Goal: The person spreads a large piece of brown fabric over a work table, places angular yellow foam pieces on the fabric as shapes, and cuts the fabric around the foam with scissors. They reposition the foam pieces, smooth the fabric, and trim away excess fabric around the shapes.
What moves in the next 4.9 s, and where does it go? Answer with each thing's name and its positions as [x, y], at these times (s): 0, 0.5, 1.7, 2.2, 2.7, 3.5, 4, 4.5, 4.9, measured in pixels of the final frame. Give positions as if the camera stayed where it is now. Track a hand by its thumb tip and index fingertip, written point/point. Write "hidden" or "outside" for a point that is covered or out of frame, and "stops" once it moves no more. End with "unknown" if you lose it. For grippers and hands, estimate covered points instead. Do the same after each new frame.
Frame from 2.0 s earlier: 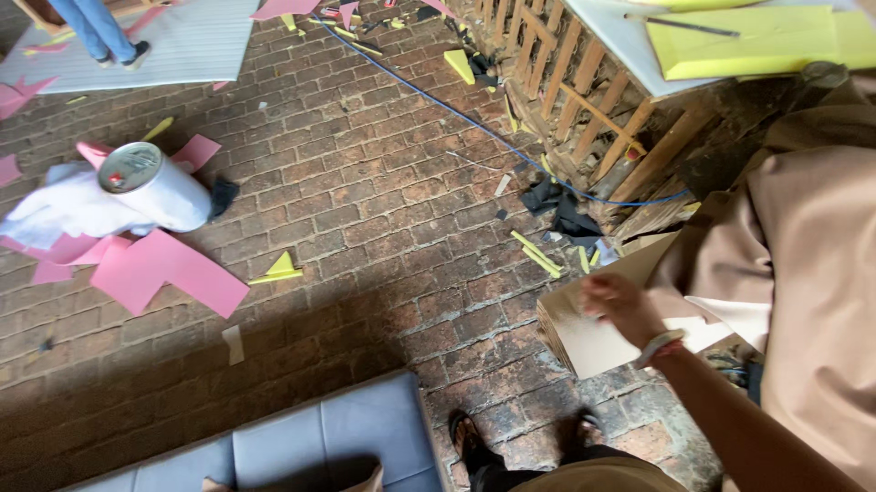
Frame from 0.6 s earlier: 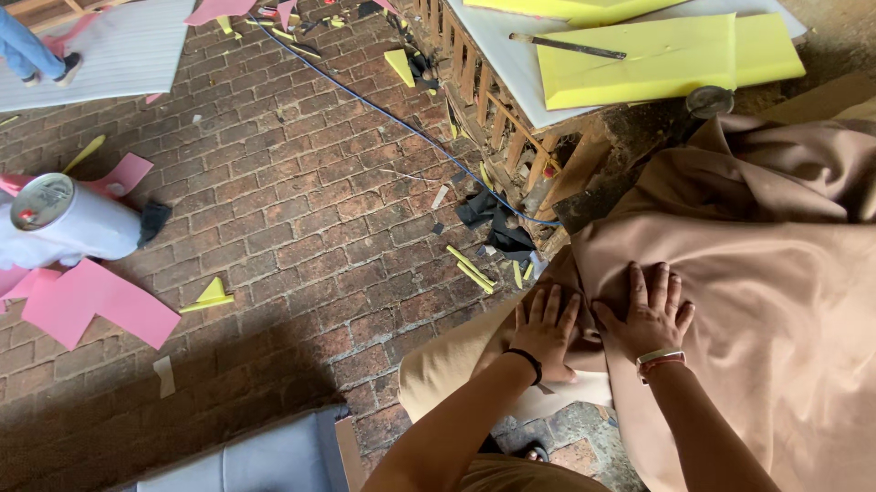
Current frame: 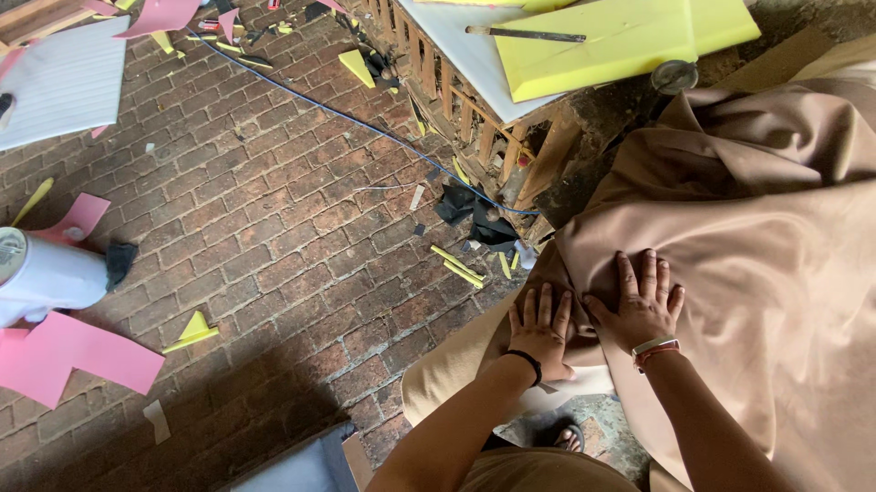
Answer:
large brown fabric sheet: [766, 301] [766, 301] [754, 324] [724, 299] [735, 303] [706, 286] [715, 330] [833, 421] [837, 416]
left hand: [572, 376]/[566, 292] [558, 363]/[557, 286] [674, 420]/[709, 400] outside outside outside outside outside outside
right hand: [586, 301]/[623, 252] [586, 309]/[614, 255] outside outside outside outside outside outside outside

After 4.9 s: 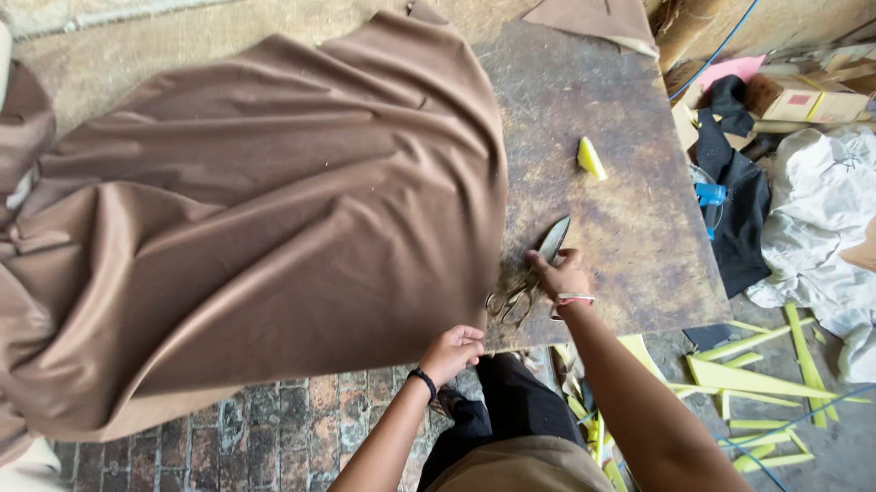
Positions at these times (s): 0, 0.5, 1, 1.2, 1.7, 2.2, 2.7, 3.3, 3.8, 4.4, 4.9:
large brown fabric sheet: [267, 225] [266, 229] [266, 229] [266, 229] [266, 229] [333, 206] [371, 151] [380, 154] [369, 170] [309, 223] [304, 200]
large metal scissors: [534, 276] [596, 212] [616, 183] stops
left hand: [478, 346]/[479, 337] [466, 287]/[466, 282] [442, 224]/[421, 189] [450, 233]/[422, 193] [425, 198]/[413, 177] [227, 111]/[204, 73] [217, 3]/outside [229, 31]/[215, 17] [307, 161]/[287, 129] [331, 310]/[318, 275] [274, 359]/[259, 339]
right hand: [532, 259]/[566, 257] [576, 205]/[595, 186] [600, 72]/[610, 76] [607, 64]/[623, 61] [530, 88]/[545, 69] [456, 52]/[468, 45] outside [508, 0]/outside [519, 200]/[550, 190] [500, 357]/[509, 362] [524, 326]/[533, 331]

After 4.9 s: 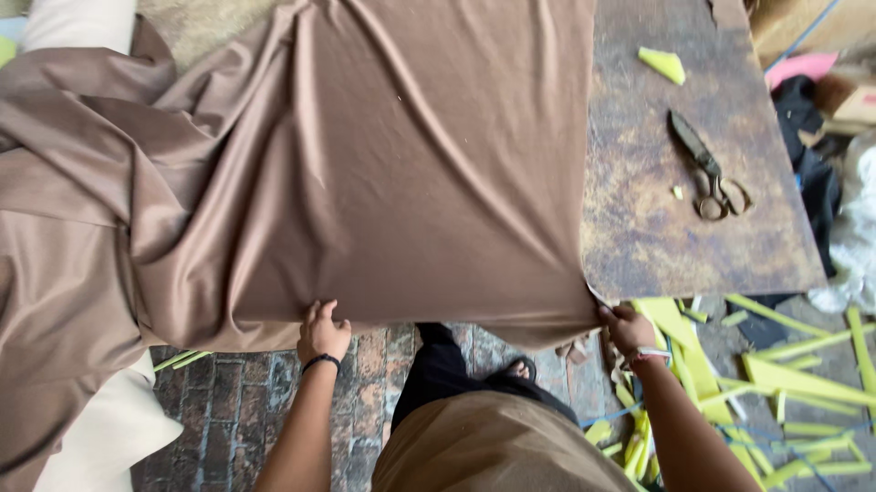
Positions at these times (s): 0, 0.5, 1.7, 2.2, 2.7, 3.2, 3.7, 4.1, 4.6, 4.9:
large brown fabric sheet: [370, 178] [352, 174] [348, 193] [356, 165] [369, 152] [395, 141] [425, 111] [408, 112] [407, 115] [411, 108]
left hand: [347, 321]/[333, 301] [262, 300]/[253, 297] [145, 23]/[151, 45] outside [333, 65]/[318, 40] [335, 68]/[320, 44] [447, 72]/[431, 40] [440, 68]/[415, 32] [432, 67]/[413, 37] [432, 69]/[415, 41]
right hand: [598, 307]/[604, 315] [576, 270]/[586, 271] [303, 116]/[326, 55] [301, 88]/[331, 31] [335, 84]/[348, 44] [492, 64]/[528, 40] [578, 8]/outside outside outside outside

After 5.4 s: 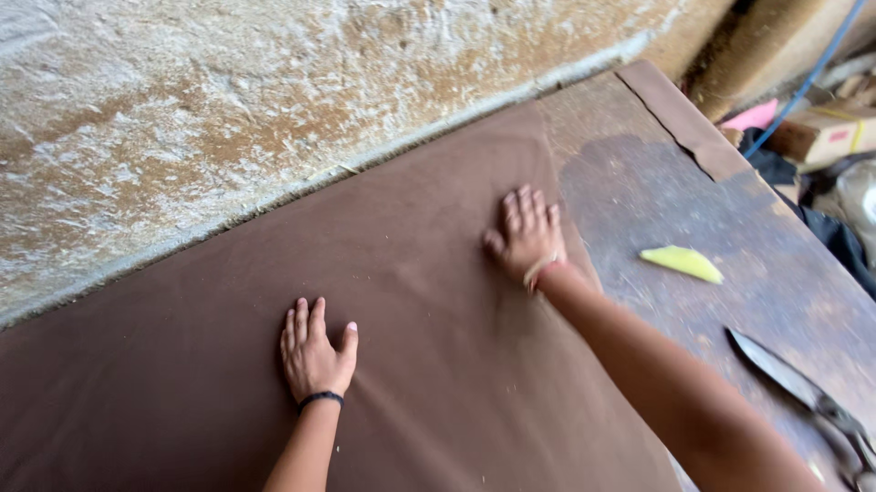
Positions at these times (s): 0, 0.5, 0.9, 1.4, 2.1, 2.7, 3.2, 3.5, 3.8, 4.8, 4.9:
large brown fabric sheet: [342, 342] [342, 342] [274, 483] [281, 475] [281, 474] [273, 459] outside stops
left hand: [352, 326]/[318, 297] [419, 480]/[395, 432] outside outside outside outside outside unknown
right hand: [487, 234]/[512, 194] outside outside outside outside outside outside outside unknown

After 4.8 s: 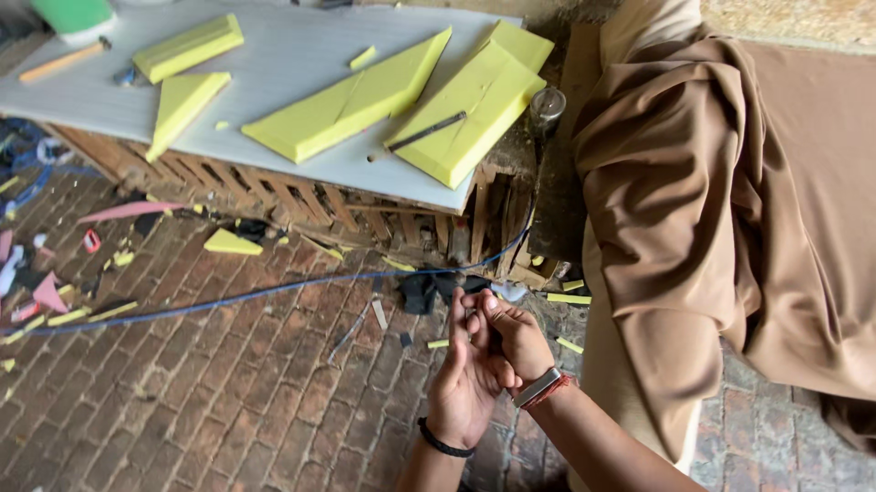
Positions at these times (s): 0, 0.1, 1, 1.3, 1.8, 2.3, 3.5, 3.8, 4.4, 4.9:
triangular yellow foam piece: [183, 107] [183, 107] [183, 107] [183, 107] [183, 107] [204, 113] [396, 110] [384, 131] [388, 156] [388, 191]
long pointed yellow foam piece: [350, 105] [350, 105] [350, 105] [350, 105] [350, 105] [350, 105] [357, 126] [364, 136] [364, 144] [346, 94]
left hand: [444, 335]/[467, 289] [435, 332]/[450, 283] [305, 194]/[305, 173] [261, 134]/[261, 124] [235, 156]/[234, 149] [215, 153]/[217, 171] [317, 173]/[299, 145] [325, 170]/[321, 157] [340, 163]/[340, 178] [302, 147]/[301, 155]
right hand: [494, 297]/[468, 303] [480, 293]/[455, 303] [339, 169]/[322, 195] [286, 117]/[272, 131] [272, 132]/[266, 146] [324, 164]/[320, 172] [376, 183]/[387, 177] [367, 195]/[379, 192] [360, 215]/[377, 215] [361, 260]/[370, 265]

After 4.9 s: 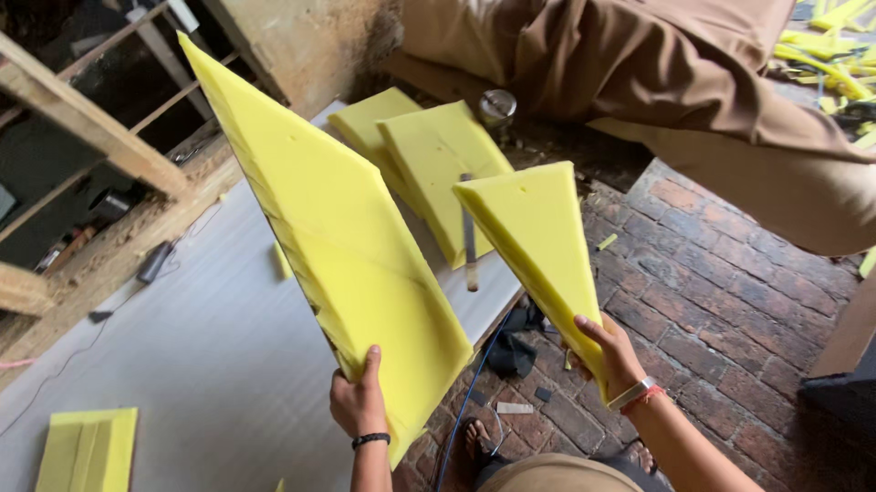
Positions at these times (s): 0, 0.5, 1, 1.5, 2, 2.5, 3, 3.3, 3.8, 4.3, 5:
triangular yellow foam piece: [539, 246] outside outside outside outside outside outside outside outside stops
long pointed yellow foam piece: [349, 260] [659, 147] [810, 83] [821, 13] outside outside outside outside outside stops
left hand: [376, 347]/[365, 363] [624, 252]/[606, 252] [778, 155]/[752, 164] [814, 81]/[787, 102] [829, 22]/[803, 48] outside/[719, 11] outside/[676, 5] outside outside stops
right hand: [578, 322]/[571, 323] outside outside outside outside outside outside outside outside outside outside

